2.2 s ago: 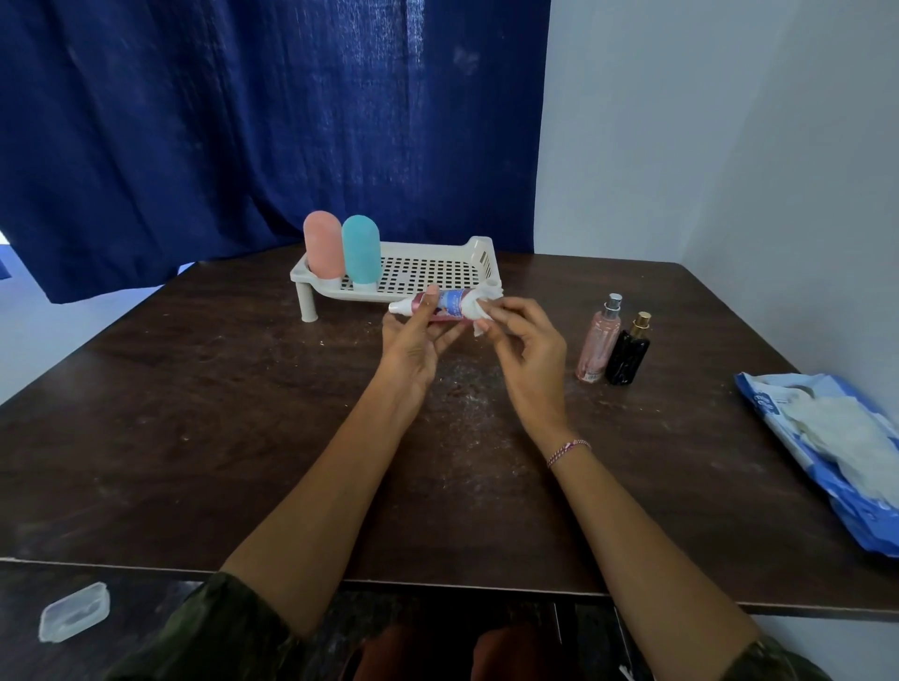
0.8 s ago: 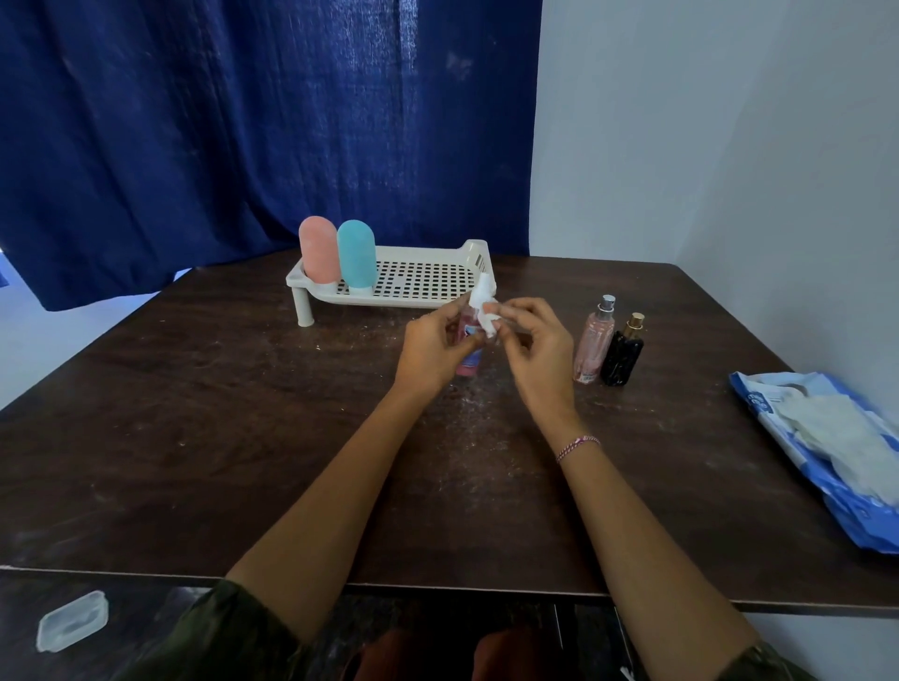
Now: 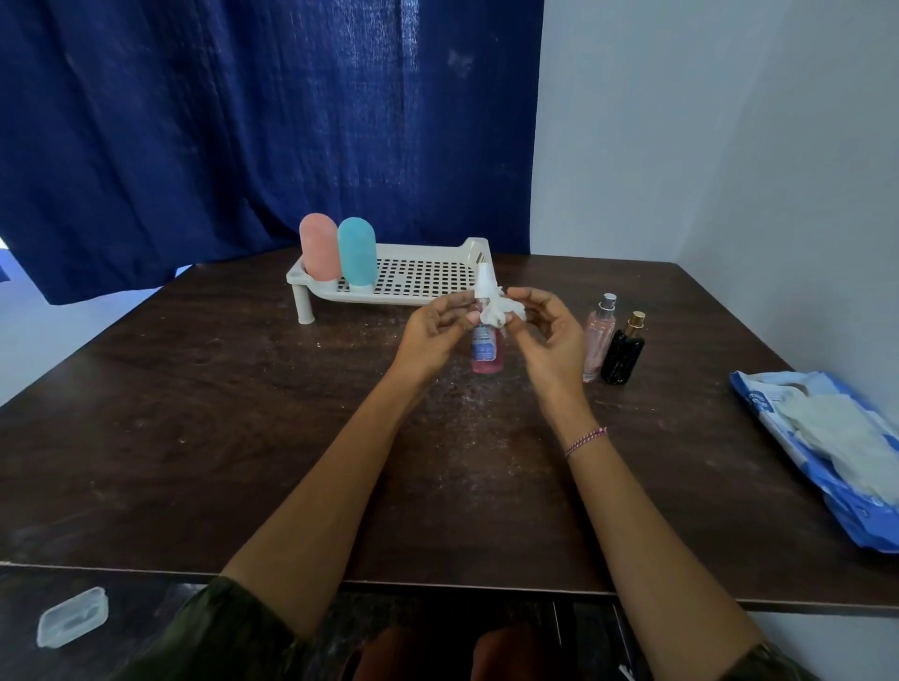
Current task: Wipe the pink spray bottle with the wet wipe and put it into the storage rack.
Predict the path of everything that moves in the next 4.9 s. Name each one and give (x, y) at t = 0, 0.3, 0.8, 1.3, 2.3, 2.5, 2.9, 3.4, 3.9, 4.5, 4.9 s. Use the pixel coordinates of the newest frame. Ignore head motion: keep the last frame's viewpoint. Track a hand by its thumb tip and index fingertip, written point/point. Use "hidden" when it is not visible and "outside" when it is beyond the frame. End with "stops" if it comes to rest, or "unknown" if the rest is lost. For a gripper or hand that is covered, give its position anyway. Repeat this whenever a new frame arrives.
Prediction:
pink spray bottle with white nozzle: (486, 323) (476, 322) (452, 308) (466, 314) (441, 291) (435, 277) (398, 253) (389, 257) stops
crumpled white wet wipe: (499, 310) (480, 318) (454, 355) (478, 327) (463, 379) stops
left hand: (475, 318)/(477, 299) (463, 311)/(459, 298) (442, 301)/(444, 290) (452, 305)/(463, 297) (450, 299)/(427, 265) (429, 287)/(418, 262) (389, 275)/(383, 257) (381, 274)/(375, 264) (380, 275)/(374, 264) (386, 273)/(382, 266) (431, 270)/(429, 262)
right hand: (504, 319)/(510, 293) (492, 328)/(492, 301) (463, 358)/(461, 339) (481, 339)/(482, 320) (437, 319)/(455, 294) (426, 295)/(445, 281) (394, 269)/(409, 258) (384, 274)/(399, 267) (384, 275)/(398, 270) (412, 274)/(433, 245) (455, 270)/(464, 242)

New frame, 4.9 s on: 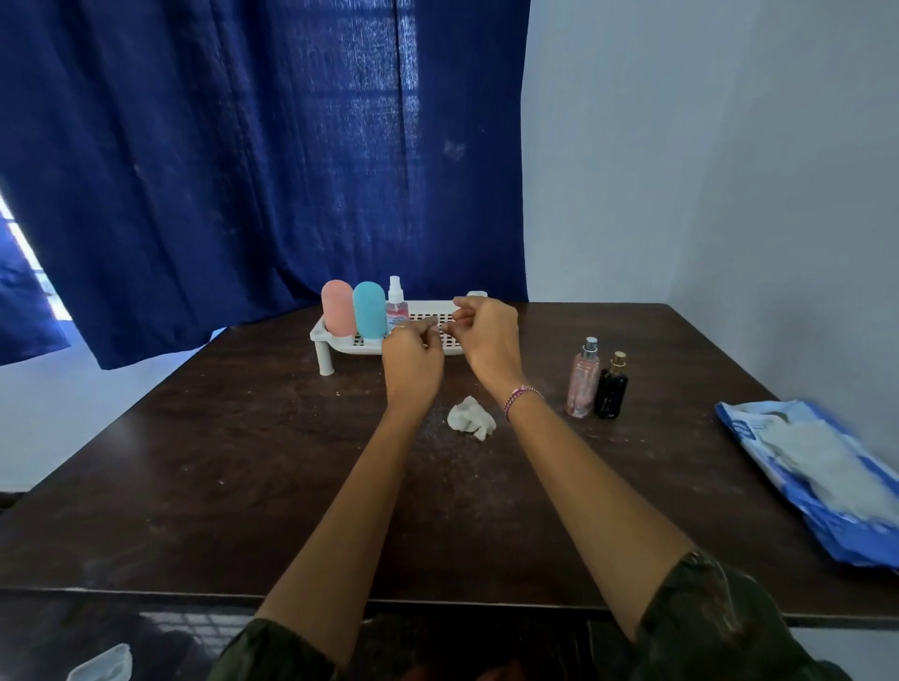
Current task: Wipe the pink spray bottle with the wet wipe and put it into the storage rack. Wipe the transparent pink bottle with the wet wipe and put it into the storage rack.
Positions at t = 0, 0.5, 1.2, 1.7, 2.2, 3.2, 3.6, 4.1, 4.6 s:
crumpled white wet wipe: (471, 417) (471, 417) (471, 417) (471, 417) (471, 417) (467, 423) (481, 362) (464, 359) (457, 363)
transparent pink bottle with silver cap: (583, 379) (583, 379) (584, 384) (516, 360) (451, 364) (445, 375) (451, 382) stops
left hand: (433, 325)/(431, 318) (531, 333)/(532, 319) (574, 371)/(576, 356) (517, 352)/(507, 329) (448, 357)/(436, 332) (437, 346)/(432, 339) (445, 350)/(441, 335) stops
right hand: (454, 324)/(460, 299) (552, 320)/(551, 305) (597, 352)/(590, 343) (534, 333)/(534, 313) (470, 379)/(463, 358) (463, 426)/(460, 404) (482, 364)/(483, 343) (463, 370)/(467, 346) (464, 370)/(458, 353)

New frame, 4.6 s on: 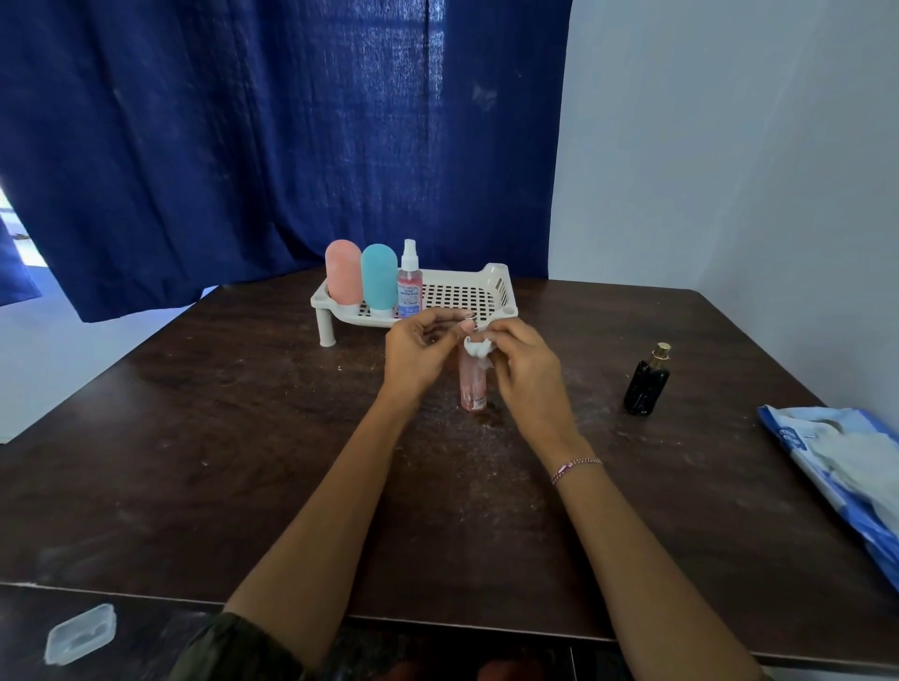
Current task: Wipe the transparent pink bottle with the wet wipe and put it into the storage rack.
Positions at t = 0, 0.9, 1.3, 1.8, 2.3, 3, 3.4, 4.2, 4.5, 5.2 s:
crumpled white wet wipe: (479, 344) (473, 352) (478, 375) (472, 382) (476, 382) (485, 400) (477, 380) (476, 361) (470, 392) (466, 394)
left hand: (468, 326)/(466, 311) (470, 327)/(466, 311) (460, 324)/(455, 314) (459, 323)/(453, 312) (455, 322)/(451, 312) (451, 320)/(444, 310) (457, 321)/(453, 307) (463, 326)/(463, 310) (456, 324)/(460, 310) (452, 318)/(457, 302)
right hand: (486, 352)/(480, 332) (479, 356)/(477, 331) (481, 374)/(481, 356) (478, 383)/(473, 365) (481, 382)/(479, 367) (488, 394)/(482, 381) (486, 383)/(482, 368) (483, 368)/(480, 352) (477, 386)/(471, 372) (473, 390)/(463, 376)

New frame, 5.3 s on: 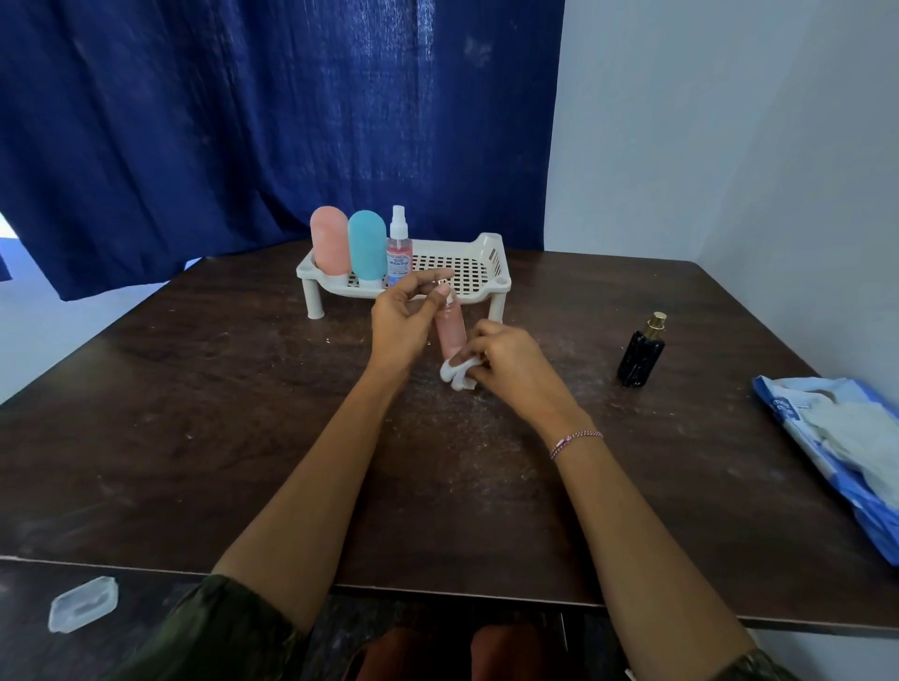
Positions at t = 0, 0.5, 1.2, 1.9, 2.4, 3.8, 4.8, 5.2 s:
crumpled white wet wipe: (458, 372) (466, 319) (461, 316) (456, 311) (458, 366) (448, 335) (451, 381) (464, 315)
left hand: (443, 290)/(446, 271) (461, 294)/(466, 275) (450, 292)/(457, 276) (449, 293)/(456, 274) (434, 289)/(441, 271) (438, 289)/(440, 272) (436, 286)/(437, 273) (451, 294)/(456, 280)
right hand: (467, 368)/(455, 354) (476, 318)/(469, 298) (466, 322)/(465, 296) (461, 319)/(460, 298) (461, 375)/(457, 362) (459, 347)/(448, 328) (455, 384)/(442, 367) (467, 325)/(467, 302)

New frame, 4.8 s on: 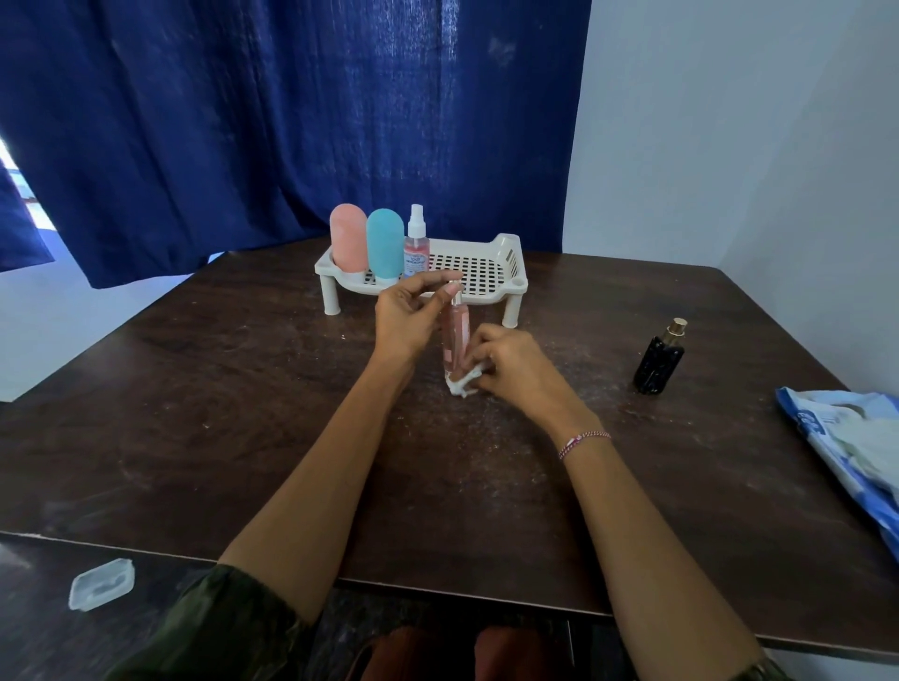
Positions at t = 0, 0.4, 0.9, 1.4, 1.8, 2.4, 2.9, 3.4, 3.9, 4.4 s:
crumpled white wet wipe: (464, 381) (479, 316) (467, 325) (475, 355) (467, 340) (475, 316) (477, 311) (462, 357) (476, 351) (469, 317)
transparent pink bottle with silver cap: (455, 337) (467, 346) (468, 346) (466, 340) (462, 344) (471, 348) (465, 346) stops
left hand: (452, 286)/(454, 272) (467, 294)/(472, 280) (461, 295)/(467, 279) (455, 291)/(459, 276) (462, 292)/(455, 277) (471, 299)/(475, 283) (462, 298)/(468, 278) (450, 292)/(451, 275) (450, 292)/(453, 274) (460, 296)/(466, 277)
right hand: (468, 384)/(456, 367) (481, 325)/(482, 302) (480, 333)/(471, 314) (483, 355)/(474, 338) (474, 344)/(467, 327) (490, 320)/(483, 299) (474, 333)/(472, 313) (468, 358)/(458, 337) (489, 358)/(468, 346) (483, 333)/(468, 308)

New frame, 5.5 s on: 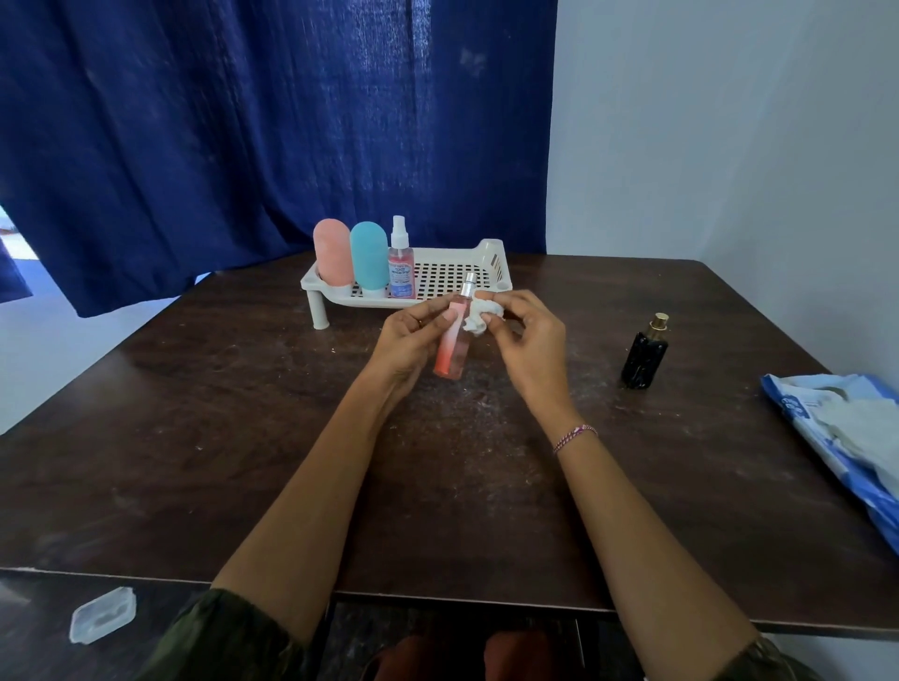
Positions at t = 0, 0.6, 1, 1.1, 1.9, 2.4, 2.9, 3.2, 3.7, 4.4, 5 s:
crumpled white wet wipe: (482, 315) (438, 349) (467, 318) (472, 313) (436, 328) (436, 320) (493, 303) (476, 322) (492, 325) (509, 315) (498, 306)
transparent pink bottle with silver cap: (455, 330) (435, 310) (456, 326) (457, 325) (402, 309) (401, 313) (467, 329) (456, 336) (470, 335) (477, 336) (465, 334)
left hand: (453, 317)/(459, 300) (425, 298)/(440, 286) (452, 304)/(474, 299) (452, 302)/(474, 295) (389, 298)/(411, 284) (391, 288)/(416, 282) (465, 298)/(475, 304) (455, 309)/(463, 317) (475, 332)/(475, 326) (477, 325)/(474, 319) (461, 307)/(463, 303)
right hand: (484, 316)/(487, 294) (451, 351)/(438, 330) (477, 317)/(475, 291) (480, 312)/(481, 287) (442, 336)/(443, 313) (450, 336)/(443, 311) (505, 309)/(499, 280) (481, 328)/(471, 297) (500, 309)/(493, 317) (516, 306)/(492, 308) (501, 311)/(491, 298)

